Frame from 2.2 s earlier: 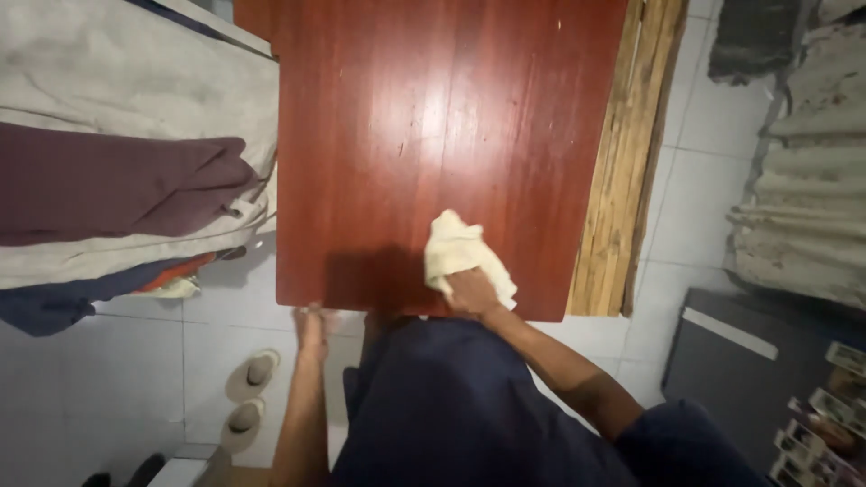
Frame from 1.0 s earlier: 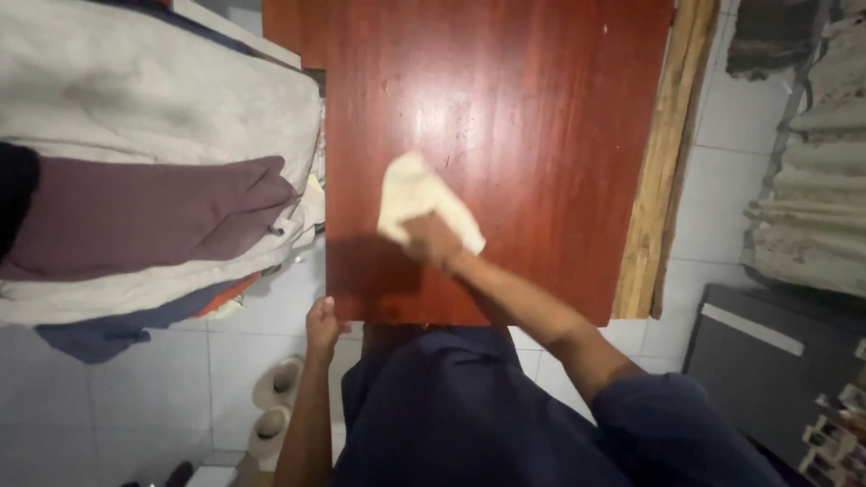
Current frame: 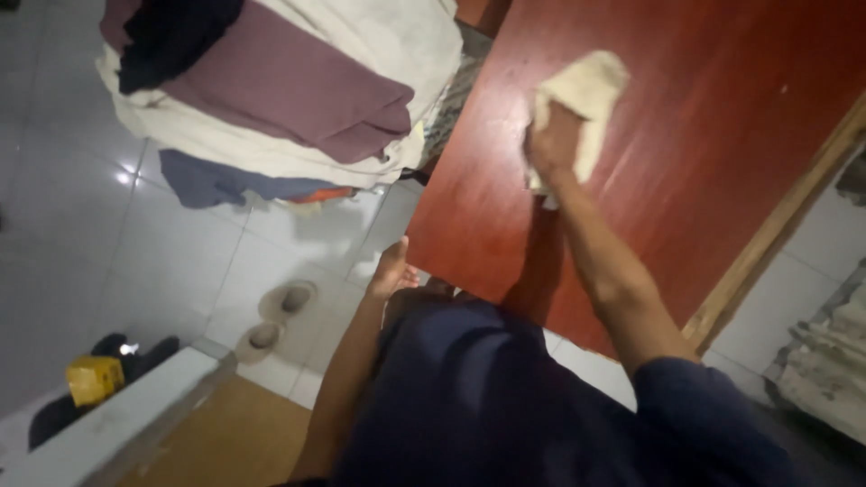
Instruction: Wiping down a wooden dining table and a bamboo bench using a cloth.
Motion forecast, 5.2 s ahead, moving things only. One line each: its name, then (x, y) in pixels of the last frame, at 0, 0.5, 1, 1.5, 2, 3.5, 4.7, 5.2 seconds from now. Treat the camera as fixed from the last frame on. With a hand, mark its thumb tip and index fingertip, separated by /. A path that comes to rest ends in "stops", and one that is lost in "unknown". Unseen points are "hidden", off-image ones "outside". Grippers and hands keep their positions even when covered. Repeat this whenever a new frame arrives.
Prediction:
pale yellow cloth: (576, 115) (436, 222) (536, 210) (661, 325) (679, 304) (604, 191) (534, 69) (497, 154)
left hand: (402, 240)/(410, 245) (405, 249)/(413, 250) (401, 235)/(408, 256) (406, 237)/(405, 248) (464, 196)/(436, 172) (477, 190)/(449, 164) stops
right hand: (539, 119)/(552, 100) (430, 268)/(410, 235) (509, 232)/(517, 197) (647, 302)/(682, 312) (663, 270)/(695, 275) (568, 212)/(576, 183) (504, 106)/(497, 78) (494, 193)/(468, 163)

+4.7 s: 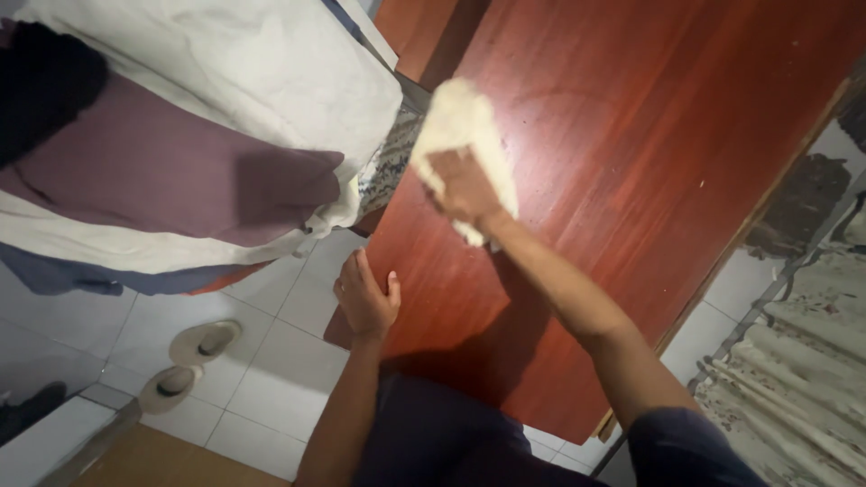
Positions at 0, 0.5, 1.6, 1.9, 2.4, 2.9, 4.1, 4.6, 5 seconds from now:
pale yellow cloth: (464, 153) (426, 233) (642, 51) (501, 118) (410, 237) (377, 331) (612, 403) (596, 419) (435, 343)
left hand: (392, 274)/(360, 248) (398, 273)/(365, 246) (393, 265)/(360, 240) (378, 275)/(352, 252) (334, 340)/(356, 332) (320, 332)/(348, 316) (372, 346)/(389, 330) (373, 338)/(383, 329) (361, 346)/(372, 344)
right hand: (432, 189)/(427, 156) (421, 274)/(393, 242) (608, 51)/(636, 18) (465, 131)/(483, 92) (374, 266)/(378, 222) (344, 370)/(332, 330) (565, 422)/(598, 407) (548, 418)/(586, 417) (406, 367)/(434, 343)

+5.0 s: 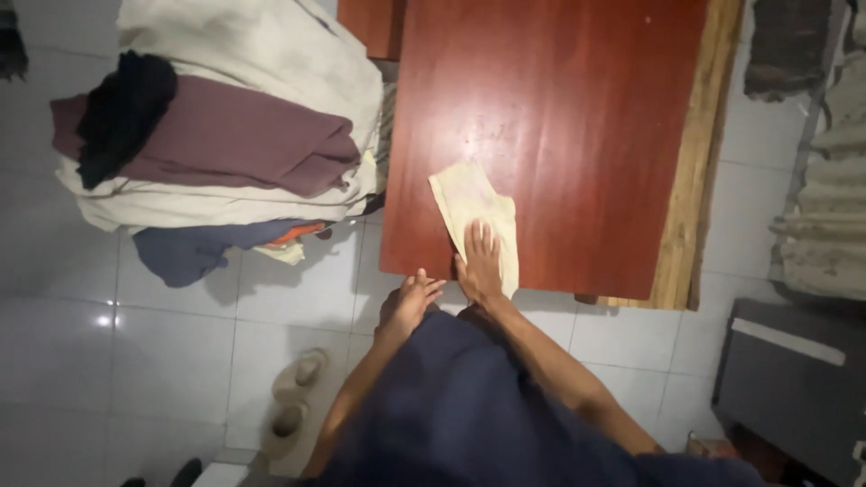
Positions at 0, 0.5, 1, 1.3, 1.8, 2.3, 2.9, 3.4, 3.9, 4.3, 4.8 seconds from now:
pale yellow cloth: (475, 223) (426, 96) (409, 240) (420, 280) (587, 327) (685, 431) (809, 414) outside outside outside outside
bamboo bench: (701, 142) (701, 142) (701, 142) (701, 142) (701, 142) (701, 142) (695, 126) (679, 100) stops
left hand: (420, 270)/(430, 272) (417, 268)/(423, 278) (421, 282)/(416, 273) (424, 299)/(431, 293) (442, 216)/(415, 186) (474, 231)/(440, 220) (656, 326)/(637, 328) (697, 281)/(677, 280) (707, 318)/(688, 325) (729, 317)/(719, 327) (753, 263)/(733, 275)
right hand: (460, 255)/(474, 223) (402, 133)/(411, 98) (401, 278)/(390, 246) (444, 270)/(427, 276) (625, 331)/(595, 311) (722, 452)/(704, 423) outside/(836, 398) outside outside outside outside

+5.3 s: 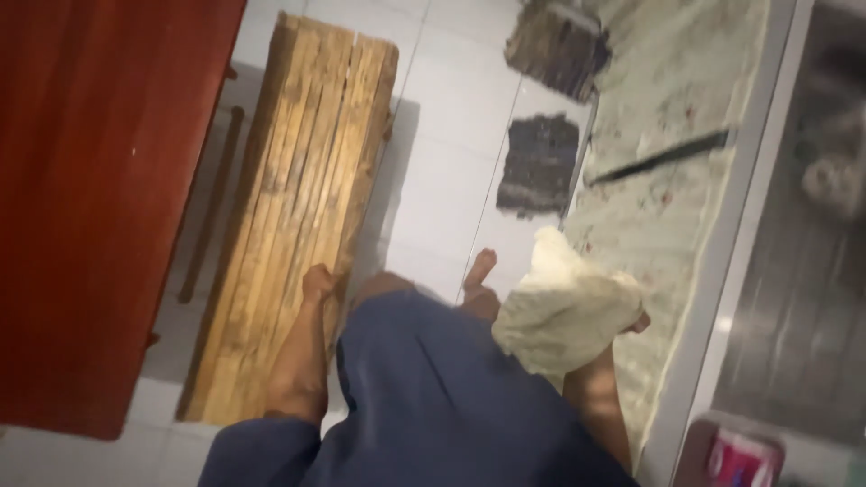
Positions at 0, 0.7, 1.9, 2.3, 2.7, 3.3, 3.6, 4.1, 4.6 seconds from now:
pale yellow cloth: (564, 306) (635, 82) outside outside outside outside outside outside outside
left hand: (347, 276)/(329, 284) (437, 184)/(435, 197) (375, 4)/(378, 22) outside outside outside outside outside outside
right hand: (623, 304)/(589, 283) (697, 109)/(649, 121) outside outside outside outside outside outside outside

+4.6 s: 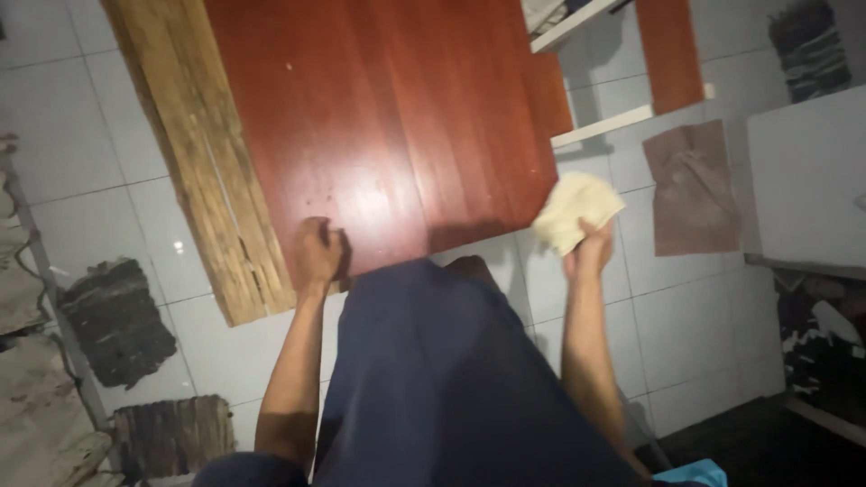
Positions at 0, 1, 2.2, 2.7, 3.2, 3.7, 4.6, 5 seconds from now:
pale yellow cloth: (578, 211) (332, 222) (318, 252) (245, 42) (310, 87) (328, 113) (394, 217) (506, 179)
left hand: (336, 229)/(328, 220) (293, 261)/(297, 259) (281, 270)/(291, 259) (305, 274)/(304, 272) (279, 263)/(298, 264) (301, 271)/(306, 273) (280, 270)/(286, 264) (290, 270)/(303, 286)
right hand: (577, 219)/(596, 195) (333, 263)/(329, 246) (329, 273)/(309, 270) (250, 77)/(243, 60) (309, 134)/(301, 111) (316, 144)/(313, 122) (389, 258)/(390, 247) (480, 190)/(494, 168)

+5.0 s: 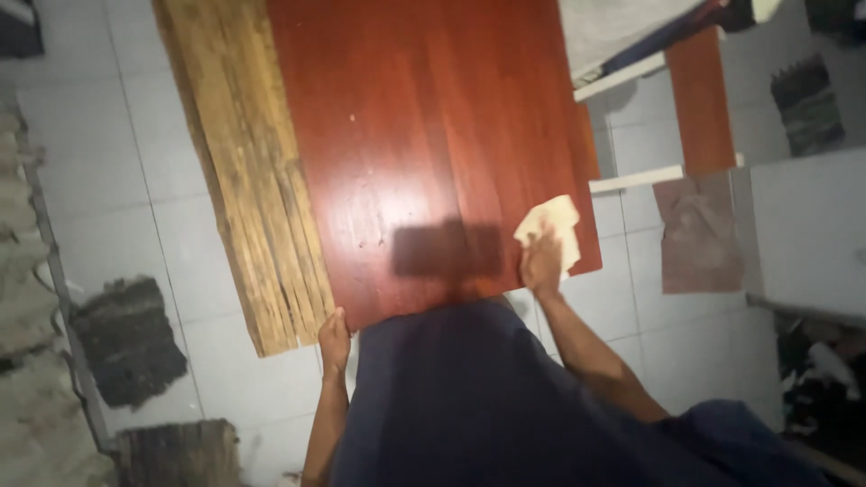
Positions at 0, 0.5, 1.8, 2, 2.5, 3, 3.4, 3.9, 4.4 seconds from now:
pale yellow cloth: (549, 234) (549, 223) (511, 259) (553, 263) (575, 177) (542, 29) outside (434, 146) (493, 238)
left hand: (339, 310)/(349, 325) (336, 307)/(350, 326) (336, 312)/(344, 323) (353, 296)/(335, 280) (480, 254)/(418, 221) (482, 251)/(421, 219) (481, 247)/(425, 218) (475, 253)/(420, 222) (465, 264)/(417, 229)
right hand: (524, 242)/(537, 223) (515, 230)/(528, 216) (485, 284)/(486, 272) (522, 277)/(529, 266) (549, 190)/(552, 178) (516, 49)/(518, 34) (465, 9)/outside (435, 183)/(428, 179) (483, 285)/(474, 264)

